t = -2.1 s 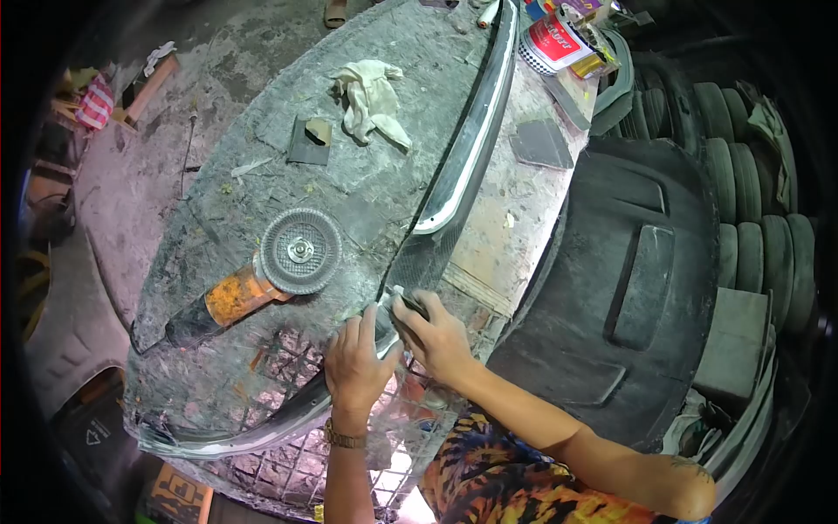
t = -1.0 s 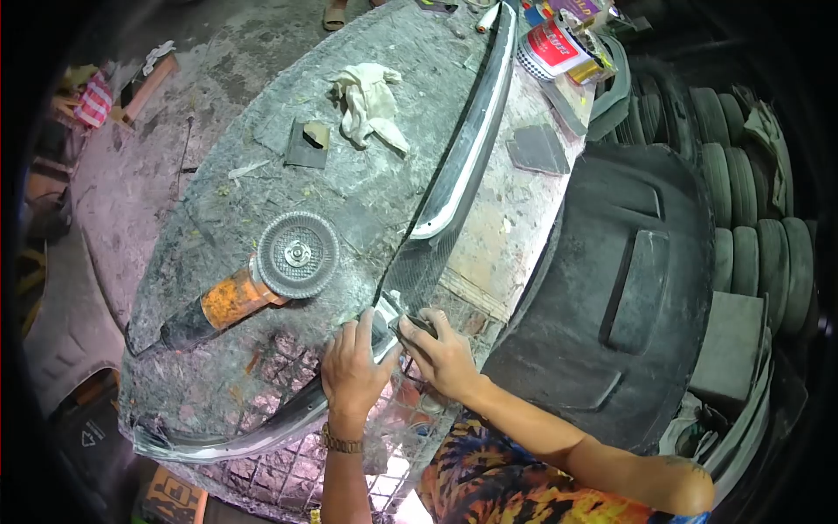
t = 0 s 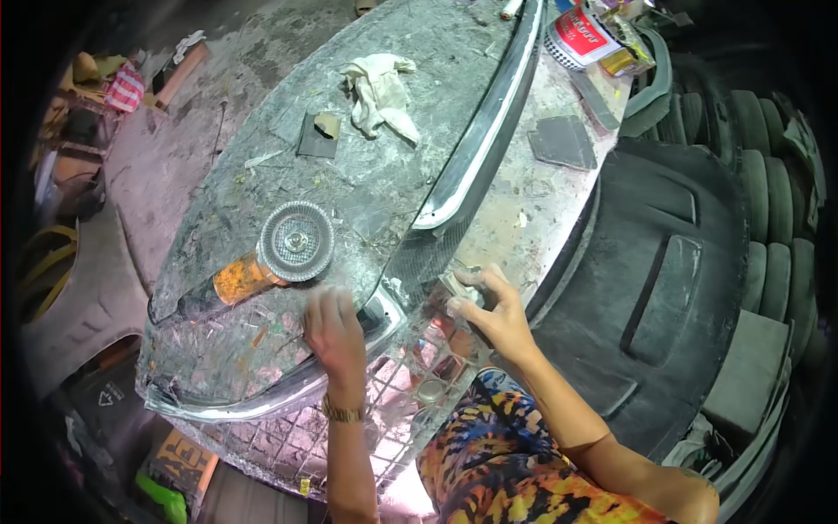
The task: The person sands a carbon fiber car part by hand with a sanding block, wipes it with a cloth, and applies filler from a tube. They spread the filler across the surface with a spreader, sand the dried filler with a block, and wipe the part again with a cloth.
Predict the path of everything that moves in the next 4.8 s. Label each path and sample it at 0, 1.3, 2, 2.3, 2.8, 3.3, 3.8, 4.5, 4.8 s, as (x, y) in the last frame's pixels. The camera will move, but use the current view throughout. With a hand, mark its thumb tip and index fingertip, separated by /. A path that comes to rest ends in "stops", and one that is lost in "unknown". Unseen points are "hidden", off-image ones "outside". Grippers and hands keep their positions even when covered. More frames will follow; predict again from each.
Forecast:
sanding block wrapped in sandpaper: (454, 291) (397, 296) (394, 291) (399, 303) (400, 301) (390, 287) (396, 290) (394, 284) (399, 293)
left hand: (346, 288)/(339, 286) (366, 313)/(360, 305) stops
right hand: (452, 301)/(457, 276) (392, 317)/(382, 289) (386, 312)/(377, 282) (391, 318)/(382, 289) (392, 317)/(385, 289) (381, 301)/(378, 275) (386, 306)/(380, 281) (382, 301)/(375, 277) (386, 306)/(379, 284)

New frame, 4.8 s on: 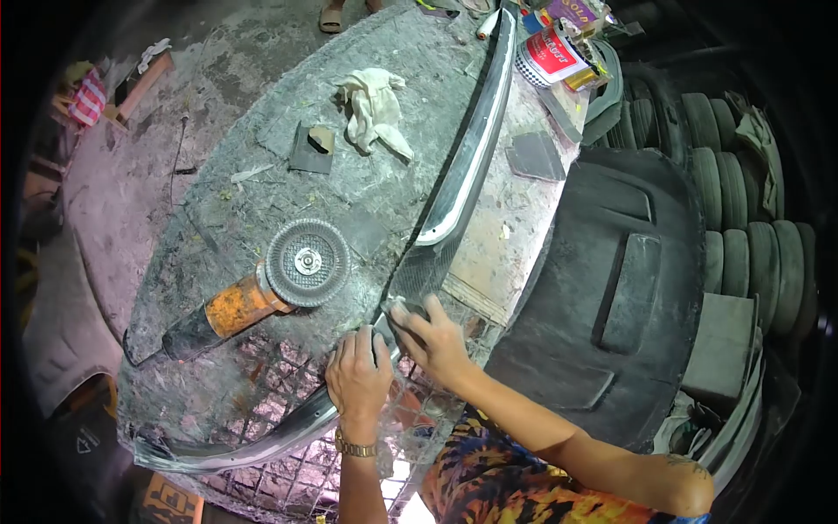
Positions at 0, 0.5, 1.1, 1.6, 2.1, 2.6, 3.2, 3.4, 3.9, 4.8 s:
sanding block wrapped in sandpaper: (411, 309) (418, 273) (406, 304) (404, 299) (408, 288) (385, 287) (488, 294) (481, 291) (479, 274) (401, 298)
left hand: (374, 335)/(365, 323) (376, 336)/(366, 325) (378, 336)/(368, 325) (378, 337)/(368, 325) (376, 332)/(366, 322) (384, 337)/(367, 325) (461, 348)/(432, 315) (468, 365)/(444, 330) (397, 320)/(341, 290) (302, 360)/(284, 353)
right hand: (397, 324)/(391, 303) (405, 285)/(406, 267) (395, 321)/(386, 297) (397, 324)/(388, 301) (397, 305)/(396, 283) (380, 296)/(378, 275) (482, 310)/(475, 285) (477, 311)/(467, 284) (475, 293)/(461, 269) (419, 322)/(390, 310)

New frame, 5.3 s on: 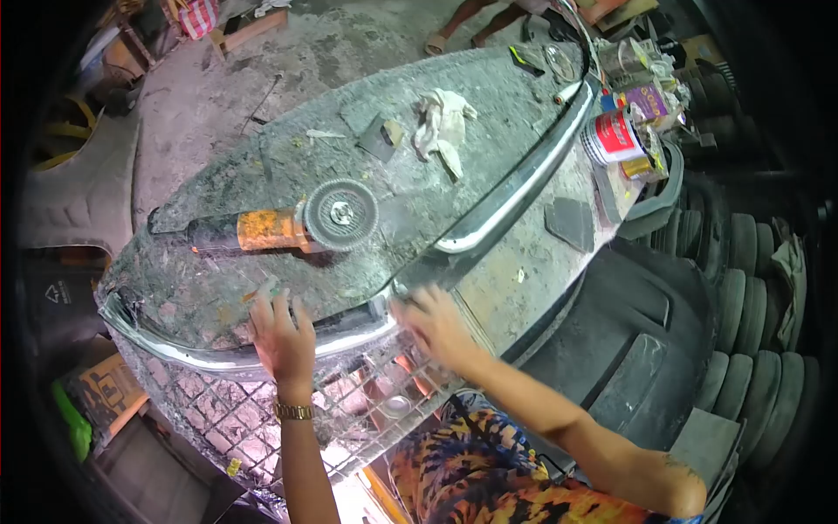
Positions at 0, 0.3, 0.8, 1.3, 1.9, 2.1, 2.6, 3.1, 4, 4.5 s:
sanding block wrapped in sandpaper: (405, 301) (405, 290) (406, 294) (501, 277) (552, 264) (557, 261) (568, 273) (562, 320) (483, 413) (447, 518)
left hand: (293, 300)/(284, 288) (292, 302)/(282, 291) (295, 300)/(285, 291) (434, 324)/(406, 285) (282, 375)/(230, 358) (397, 342)/(339, 323) (385, 359)/(353, 321) (265, 394)/(229, 353) (210, 388)/(206, 356) (144, 342)/(138, 316)
right hand: (409, 326)/(393, 304) (405, 311)/(389, 291) (404, 316)/(396, 297) (494, 284)/(489, 265) (541, 270)/(536, 248) (546, 268)/(541, 246) (557, 279)/(552, 256) (549, 323)/(550, 299) (470, 414)/(472, 399) (435, 514)/(447, 502)

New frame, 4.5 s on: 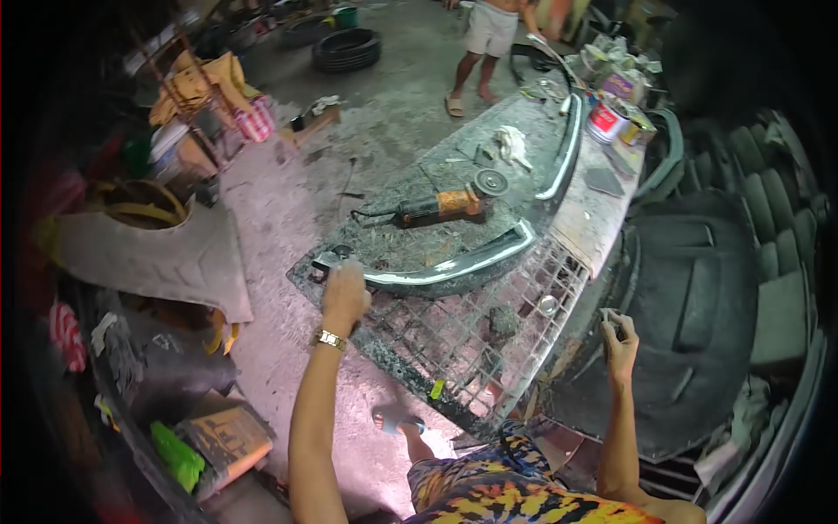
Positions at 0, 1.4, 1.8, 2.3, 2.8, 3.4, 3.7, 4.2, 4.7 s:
sanding block wrapped in sandpaper: (613, 325) (429, 278) (431, 284) (374, 284) (369, 293) (348, 287) (379, 299) (394, 306) (386, 305)
left hand: (360, 286)/(360, 263) (329, 261)/(313, 262) (329, 263)/(339, 254) (337, 278)/(340, 238) (335, 282)/(340, 243) (335, 280)/(338, 243) (335, 283)/(339, 246) stops
right hand: (604, 322)/(606, 311) (408, 257)/(408, 243) (415, 264)/(412, 246) (368, 264)/(361, 251) (361, 273)/(353, 259) (350, 273)/(338, 256) (376, 279)/(363, 264) (389, 286)/(375, 267) (385, 284)/(374, 270)

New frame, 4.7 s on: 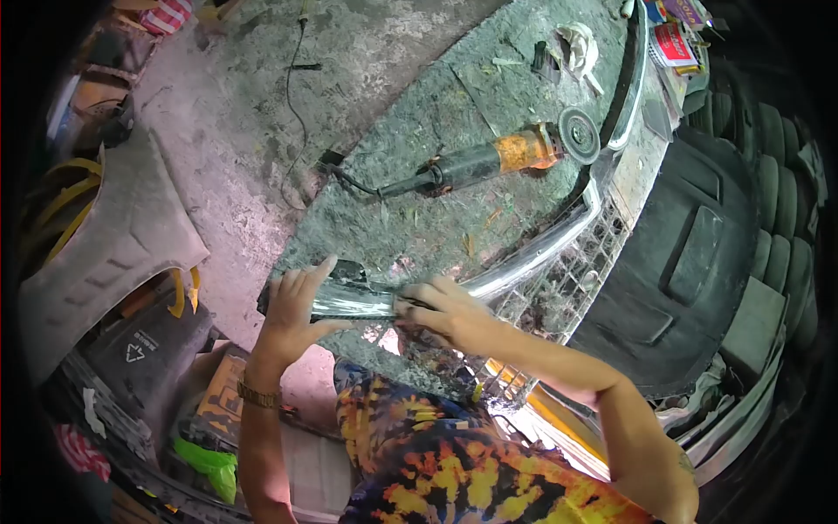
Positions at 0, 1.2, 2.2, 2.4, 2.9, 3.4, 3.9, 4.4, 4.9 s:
sanding block wrapped in sandpaper: (410, 308) (405, 307) (459, 246) (481, 233) stops
thin metal hand file: (473, 101) (473, 101) (473, 101) (473, 101) (468, 85) (491, 44) (513, 350) (416, 407) (313, 400)
left hand: (341, 326)/(329, 254) (341, 327)/(328, 255) (381, 311)/(370, 264) (402, 298)/(373, 267) (415, 303)/(407, 276) (366, 333)/(405, 311) (334, 321)/(376, 311) (365, 334)/(405, 307) (359, 314)/(390, 313)
right hand: (429, 326)/(408, 308) (433, 325)/(406, 307) (486, 254)/(488, 243) (508, 110)/(512, 98) (494, 103)/(504, 94) (507, 70)/(512, 62) (520, 369)/(515, 342) (406, 408)/(396, 397) (322, 408)/(357, 403)

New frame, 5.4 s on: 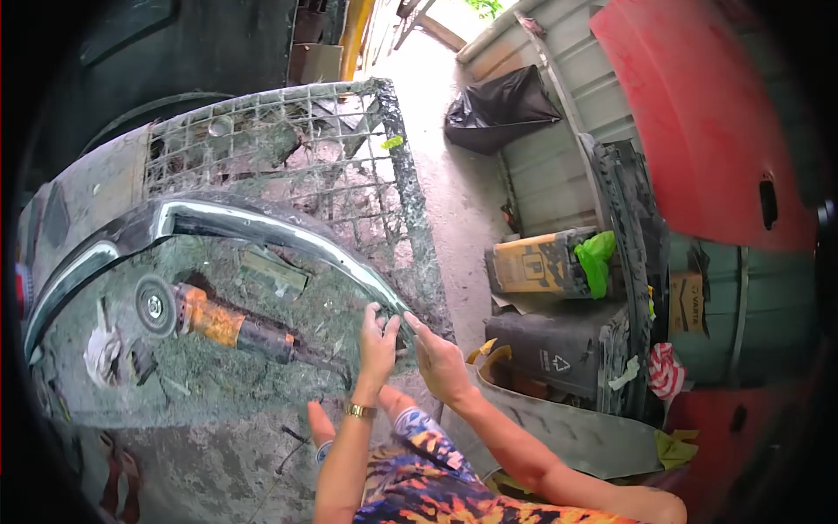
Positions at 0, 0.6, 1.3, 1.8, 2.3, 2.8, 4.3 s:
thin metal hand file: (411, 330) (400, 325) (390, 315) (388, 311) (385, 310) (377, 293) (385, 302)
right hand: (418, 340)/(410, 310) (411, 332)/(403, 299) (406, 334)/(402, 299) (397, 324)/(398, 291) (391, 325)/(393, 289) (382, 308)/(383, 267) (395, 313)/(388, 273)

